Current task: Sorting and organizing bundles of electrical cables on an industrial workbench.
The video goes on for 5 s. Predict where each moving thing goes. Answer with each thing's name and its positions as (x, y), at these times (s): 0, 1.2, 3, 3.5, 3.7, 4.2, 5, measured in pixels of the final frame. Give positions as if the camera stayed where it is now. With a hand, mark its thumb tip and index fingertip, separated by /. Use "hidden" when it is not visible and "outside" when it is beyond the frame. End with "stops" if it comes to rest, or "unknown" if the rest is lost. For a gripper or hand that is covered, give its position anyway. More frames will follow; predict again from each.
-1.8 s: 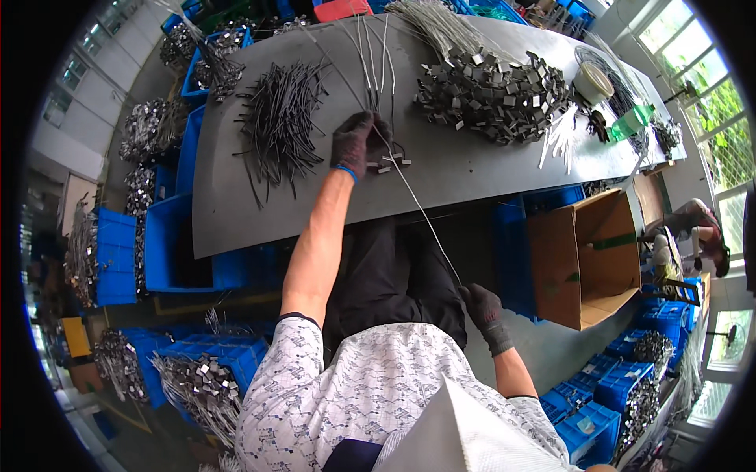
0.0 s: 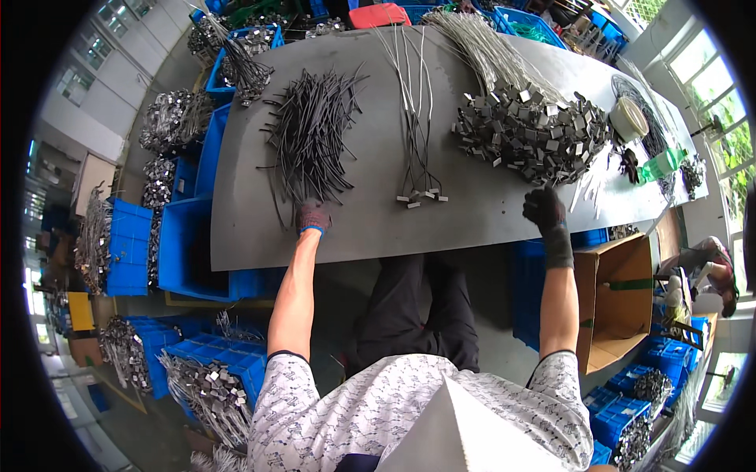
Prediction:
silver wire with metal end tab: hidden (485, 262) (459, 133) hidden hidden hidden hidden
thin black sleeve: hidden (434, 143) (464, 171) hidden hidden hidden hidden
thin black sleeve: hidden hidden hidden hidden hidden (345, 193) (465, 201)
left hand: (329, 203)/(324, 214) (480, 176)/(482, 182) (470, 217)/(466, 220) (373, 185)/(360, 191) (368, 193)/(359, 195) (380, 203)/(375, 205) (442, 208)/(442, 207)
right hand: (536, 194)/(535, 191) (498, 387)/(497, 384) (475, 222)/(483, 205) (561, 145)/(576, 139) (554, 142)/(569, 144) (564, 164)/(576, 162) (500, 376)/(498, 379)

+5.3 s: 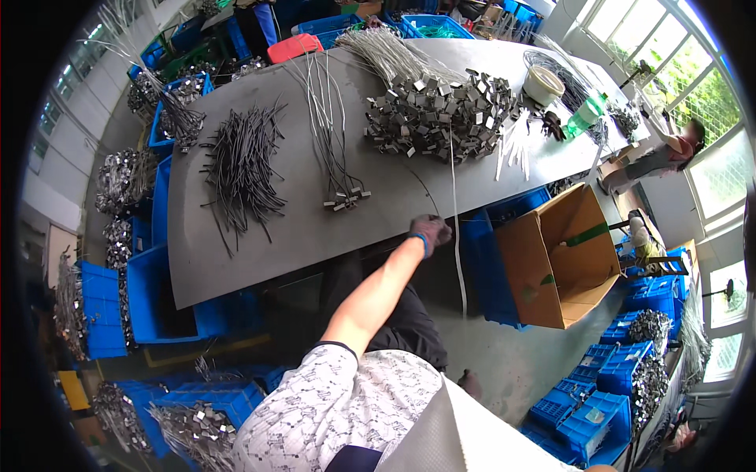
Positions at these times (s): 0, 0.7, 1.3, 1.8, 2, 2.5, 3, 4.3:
silver wire with metal end tab: (457, 242) (446, 244) (403, 133) (350, 128) hidden hidden hidden hidden
thin black sleeve: (425, 189) (360, 134) (421, 188) (358, 164) hidden hidden hidden hidden
silver wire with metal end tab: hidden hidden hidden hidden hidden hidden (480, 167) (460, 256)
thin black sleeve: hidden hidden hidden hidden hidden hidden (265, 219) (429, 201)
left hand: (442, 217)/(441, 215) (392, 156)/(393, 160) (434, 224)/(431, 230) (345, 183)/(342, 191) (288, 212)/(275, 217) (273, 229)/(265, 237) (282, 236)/(284, 241) (459, 231)/(458, 233)
right hand: (463, 378)/(465, 375) (464, 382)/(464, 387) (437, 241)/(434, 240) (418, 170)/(422, 165) (447, 137)/(461, 128) (464, 149)/(477, 140) (456, 210)/(454, 210) (454, 392)/(454, 388)

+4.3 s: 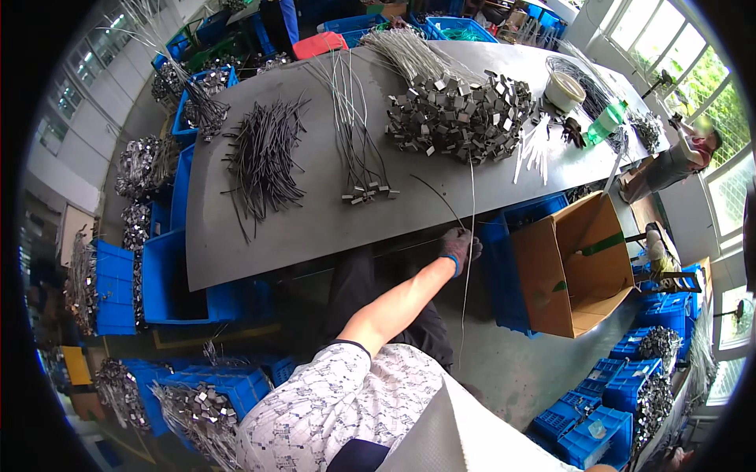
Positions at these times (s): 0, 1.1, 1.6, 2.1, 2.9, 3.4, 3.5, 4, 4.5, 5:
silver wire with metal end tab: (470, 254) (394, 122) hidden hidden hidden hidden hidden hidden hidden hidden
thin black sleeve: (439, 197) (418, 185) hidden hidden hidden hidden hidden hidden hidden hidden
silver wire with metal end tab: hidden hidden hidden (467, 146) (482, 220) (449, 266) (454, 267) (438, 263) (398, 149) (360, 127)
thin black sleeve: hidden hidden hidden (282, 195) (410, 180) (418, 150) (401, 122) (354, 124) (401, 163) (375, 156)
left hand: (469, 228)/(468, 231) (431, 230)/(428, 230) (321, 188)/(315, 193) (303, 213)/(304, 216) (453, 217)/(452, 214) (447, 176)/(448, 176) (437, 155)/(440, 156) (399, 162)/(401, 166) (421, 204)/(420, 211) (376, 179)/(375, 183)
right hand: (458, 392)/(459, 388) (443, 231)/(448, 220) (440, 156)/(456, 138) (473, 155)/(481, 159) (477, 328)/(479, 325) (467, 410)/(466, 408) (473, 405)/(472, 403) (473, 401)/(473, 401) (445, 286)/(444, 279) (401, 170)/(400, 171)

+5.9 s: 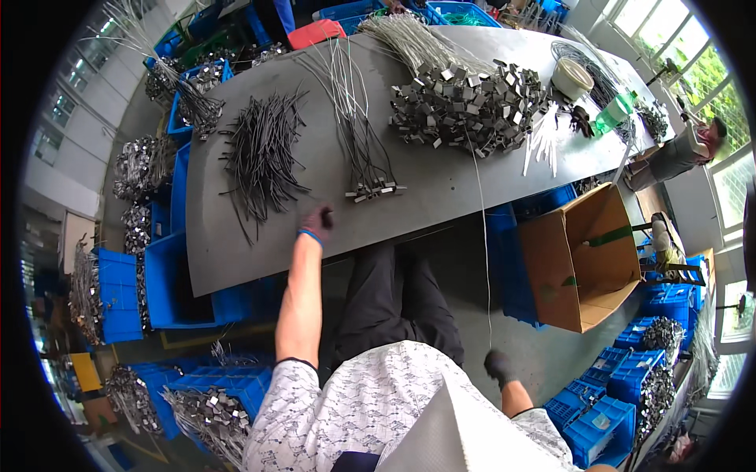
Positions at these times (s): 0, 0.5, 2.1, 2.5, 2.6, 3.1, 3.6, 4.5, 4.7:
silver wire with metal end tab: (484, 224) (466, 261) hidden hidden hidden hidden hidden hidden hidden
thin black sleeve: (301, 198) (435, 193) hidden hidden hidden hidden hidden hidden hidden
silver wire with metal end tab: hidden hidden hidden (510, 157) (507, 175) (497, 239) (446, 242) (443, 243) (433, 241)
thin black sleeve: hidden hidden hidden (283, 192) (284, 190) (419, 192) (352, 112) (384, 126) (380, 145)
left hand: (324, 205)/(326, 206) (465, 208)/(465, 213) (283, 199)/(274, 203) (310, 196)/(315, 202) (301, 199)/(305, 202) (431, 206)/(431, 204) (397, 136)/(405, 142) (408, 181)/(410, 182) (405, 178)/(407, 179)
right hand: (489, 364)/(487, 367) (469, 400)/(468, 395) (446, 138)/(457, 132) (499, 209)/(499, 213) (506, 254)/(505, 250) (485, 391)/(482, 390) (490, 374)/(491, 373) (493, 379)/(493, 378) (494, 376)/(495, 378)

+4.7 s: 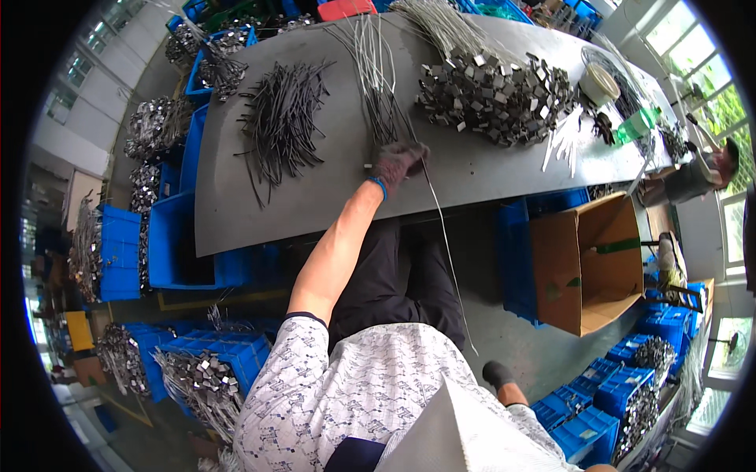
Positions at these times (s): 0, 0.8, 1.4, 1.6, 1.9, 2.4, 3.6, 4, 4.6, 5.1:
silver wire with metal end tab: (443, 224) (394, 102) hidden hidden hidden hidden hidden hidden hidden hidden
silver wire with metal end tab: hidden hidden (495, 114) (494, 122) (500, 181) (485, 237) (452, 229) (446, 236) (443, 105) (412, 117)
thin black sleeve: hidden hidden hidden hidden (319, 150) (468, 158) (400, 110) (359, 117) (444, 135) (414, 129)
left hand: (428, 157)/(430, 158) (389, 147)/(385, 150) (316, 162)/(311, 163) (313, 162)/(309, 163) (338, 171)/(339, 173) (498, 192)/(494, 191) (422, 132)/(424, 137) (407, 142)/(413, 146) (446, 208)/(446, 208) (426, 164)/(429, 169)
right hand: (481, 368)/(482, 370) (455, 134)/(469, 117) (489, 123)/(500, 121) (483, 156)/(482, 156) (488, 296)/(487, 293) (464, 366)/(463, 361) (476, 370)/(476, 373) (476, 371)/(476, 374) (455, 222)/(453, 217) (439, 219)/(436, 221)

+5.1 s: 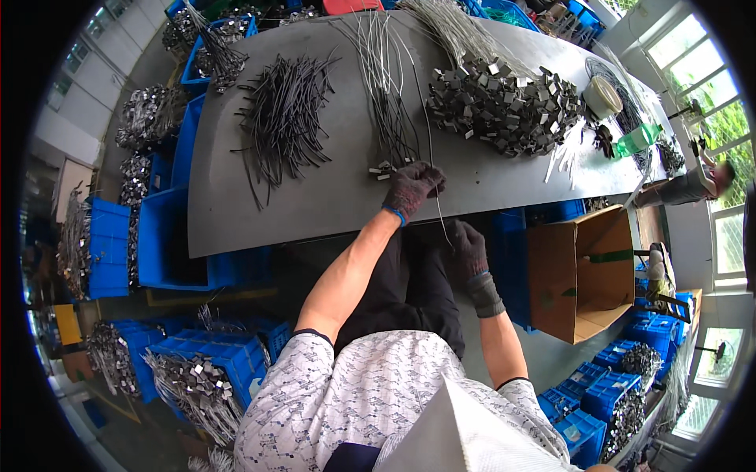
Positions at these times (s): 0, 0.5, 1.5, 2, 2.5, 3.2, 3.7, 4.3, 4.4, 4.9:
silver wire with metal end tab: (428, 124) (417, 103) hidden hidden hidden hidden hidden hidden hidden hidden
silver wire with metal end tab: hidden hidden hidden hidden (517, 143) (468, 244) (476, 242) (462, 233) (460, 238) (455, 101)
thin black sleeve: hidden hidden hidden (308, 157) (322, 164) (435, 159) (380, 73) (460, 126) (440, 129) (463, 162)
left hand: (440, 173)/(442, 178) (426, 162)/(425, 167) (316, 158)/(313, 161) (336, 175)/(336, 178) (329, 197)/(331, 193) (459, 211)/(459, 206) (449, 113)/(452, 119) (464, 166)/(463, 170) (455, 160)/(453, 164) (469, 209)/(467, 209)
right hand: (451, 231)/(447, 232) (447, 167)/(453, 157) (532, 149)/(545, 147) (531, 157)/(527, 167) (508, 156)/(511, 156) (456, 386)/(458, 384) (464, 372)/(464, 369) (463, 383)/(464, 381) (470, 384)/(470, 382) (473, 224)/(470, 215)

